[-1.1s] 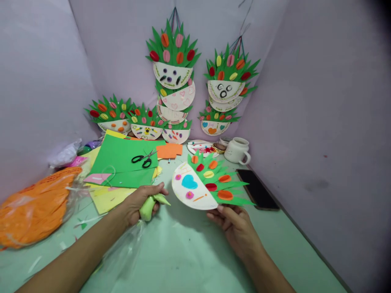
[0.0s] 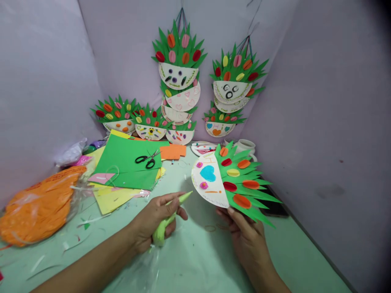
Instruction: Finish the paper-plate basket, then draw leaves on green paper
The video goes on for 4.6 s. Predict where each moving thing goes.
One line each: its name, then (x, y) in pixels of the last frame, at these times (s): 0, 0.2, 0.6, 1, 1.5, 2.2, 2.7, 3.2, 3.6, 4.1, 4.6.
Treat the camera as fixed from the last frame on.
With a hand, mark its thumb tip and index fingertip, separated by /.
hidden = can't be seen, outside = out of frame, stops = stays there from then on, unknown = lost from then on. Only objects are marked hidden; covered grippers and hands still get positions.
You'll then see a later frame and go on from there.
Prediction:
paper-plate flower basket with a blue heart: (224, 179) (222, 180) (220, 181) (217, 182) (215, 183) (213, 183) stops
light green piping bag: (161, 230) (162, 233) (166, 226) (167, 225) (168, 226) (167, 225) (168, 225) (169, 225) (170, 226) (170, 226) (167, 223)
left hand: (185, 202)/(188, 200) (185, 197)/(187, 214) (188, 208)/(190, 208) (186, 218)/(191, 201) (184, 219)/(192, 209) (182, 216)/(191, 210) (182, 216)/(192, 212) (182, 215)/(191, 212) (181, 216)/(191, 213) (183, 216)/(192, 213) (183, 212)/(192, 208)
right hand: (228, 206)/(230, 192) (227, 207)/(228, 194) (225, 208)/(225, 197) (221, 211)/(221, 202) (219, 213)/(218, 206) (216, 216)/(215, 215) (216, 219)/(214, 213) (217, 216)/(215, 202) (216, 214)/(215, 201) (216, 215)/(214, 204) (218, 212)/(217, 200)

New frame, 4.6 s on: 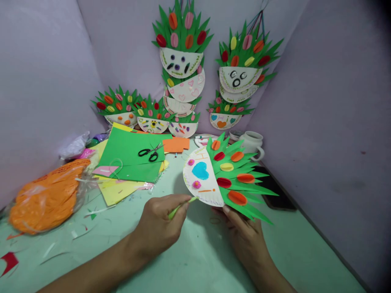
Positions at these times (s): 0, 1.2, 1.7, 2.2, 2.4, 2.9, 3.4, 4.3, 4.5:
right hand: (224, 205)/(223, 193) (221, 209)/(217, 196) (221, 211)/(217, 208) (220, 209)/(214, 206) (219, 209)/(216, 204) (219, 211)/(216, 204) (219, 211)/(216, 208) (217, 212)/(214, 203) (217, 211)/(214, 210)

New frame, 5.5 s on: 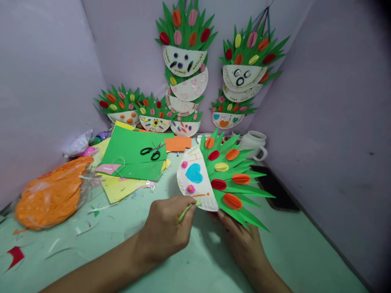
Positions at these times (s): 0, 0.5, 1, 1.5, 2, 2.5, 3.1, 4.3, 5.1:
paper-plate flower basket with a blue heart: (213, 176) (212, 176) (212, 176) (212, 176) (210, 177) (210, 177) (210, 177) (209, 177) (223, 171)
light green piping bag: (181, 218) (183, 219) (184, 219) (186, 221) (187, 219) (189, 221) (190, 221) hidden (147, 186)
left hand: (192, 208)/(199, 205) (193, 210)/(200, 208) (195, 209)/(202, 207) (197, 211)/(203, 211) (197, 210)/(204, 207) (199, 213)/(206, 211) (201, 211)/(207, 210) (204, 216)/(209, 216) (153, 159)/(157, 168)
right hand: (219, 213)/(217, 204) (217, 211)/(216, 206) (217, 213)/(216, 206) (217, 210)/(215, 211) (215, 212)/(212, 209) (216, 212)/(212, 206) (214, 211)/(211, 208) (212, 212)/(210, 207) (239, 204)/(239, 189)

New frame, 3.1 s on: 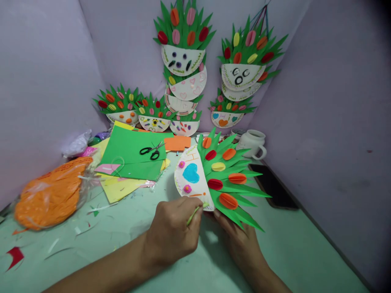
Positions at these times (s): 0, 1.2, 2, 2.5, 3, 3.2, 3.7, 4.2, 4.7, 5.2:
paper-plate flower basket with a blue heart: (209, 176) (208, 176) (222, 170) (213, 172) (214, 173) (212, 174) (216, 174) (216, 173) (209, 177) (208, 176)
light green piping bag: (189, 220) hidden (144, 188) (144, 188) (169, 240) (168, 232) (158, 213) (144, 206) (182, 238) (184, 236)
left hand: (200, 210)/(206, 209) (203, 214)/(208, 215) (152, 159)/(157, 167) (157, 166)/(156, 168) (188, 216)/(195, 206) (188, 214)/(193, 205) (177, 197)/(181, 190) (171, 189)/(175, 184) (191, 222)/(201, 217) (192, 221)/(199, 220)
right hand: (214, 210)/(210, 207) (212, 211)/(209, 206) (238, 202)/(238, 188) (230, 210)/(225, 194) (215, 211)/(213, 201) (213, 211)/(211, 200) (219, 209)/(218, 197) (221, 207)/(220, 197) (209, 213)/(205, 204) (207, 214)/(204, 212)

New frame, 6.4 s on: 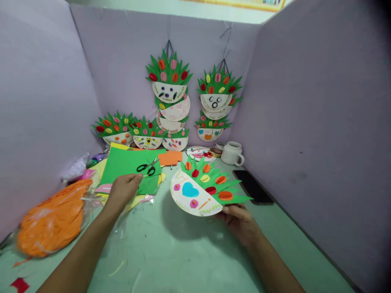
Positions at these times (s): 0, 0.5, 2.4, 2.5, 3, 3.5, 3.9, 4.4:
paper-plate flower basket with a blue heart: (201, 186) (201, 195) (202, 200) (201, 201) (198, 205) (196, 205) (194, 199) (186, 180)
light green piping bag: (125, 195) (125, 183) (64, 177) stops
left hand: (143, 174)/(139, 187) (139, 174)/(139, 173) (143, 183)/(144, 183) (155, 190)/(157, 191) (160, 210)/(167, 205) (163, 212)/(166, 210) (163, 208)/(163, 206) (165, 201)/(161, 197)
right hand: (222, 208)/(217, 199) (227, 212)/(224, 208) (227, 214)/(216, 201) (229, 216)/(218, 203) (228, 219)/(215, 203) (227, 218)/(215, 205) (225, 208)/(224, 210) (207, 206)/(205, 204)

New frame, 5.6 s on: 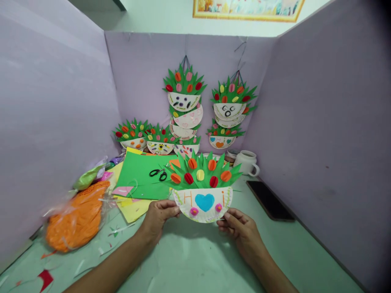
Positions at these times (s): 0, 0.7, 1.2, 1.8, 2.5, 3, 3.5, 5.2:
paper-plate flower basket with a blue heart: (203, 188) (221, 176) (220, 179) (217, 181) (217, 179) (220, 177) (225, 177) (209, 171)
left hand: (182, 210)/(181, 209) (183, 211)/(182, 206) (183, 213)/(184, 208) (186, 215)/(186, 211) (188, 214)/(186, 210) (187, 214)/(186, 211) (189, 217)/(189, 214) (187, 180)/(185, 185)
right hand: (224, 214)/(224, 213) (240, 207)/(239, 207) (241, 208)/(240, 206) (239, 207)/(239, 207) (239, 206)/(238, 207) (240, 205)/(240, 207) (241, 204)/(242, 205) (220, 187)/(219, 193)

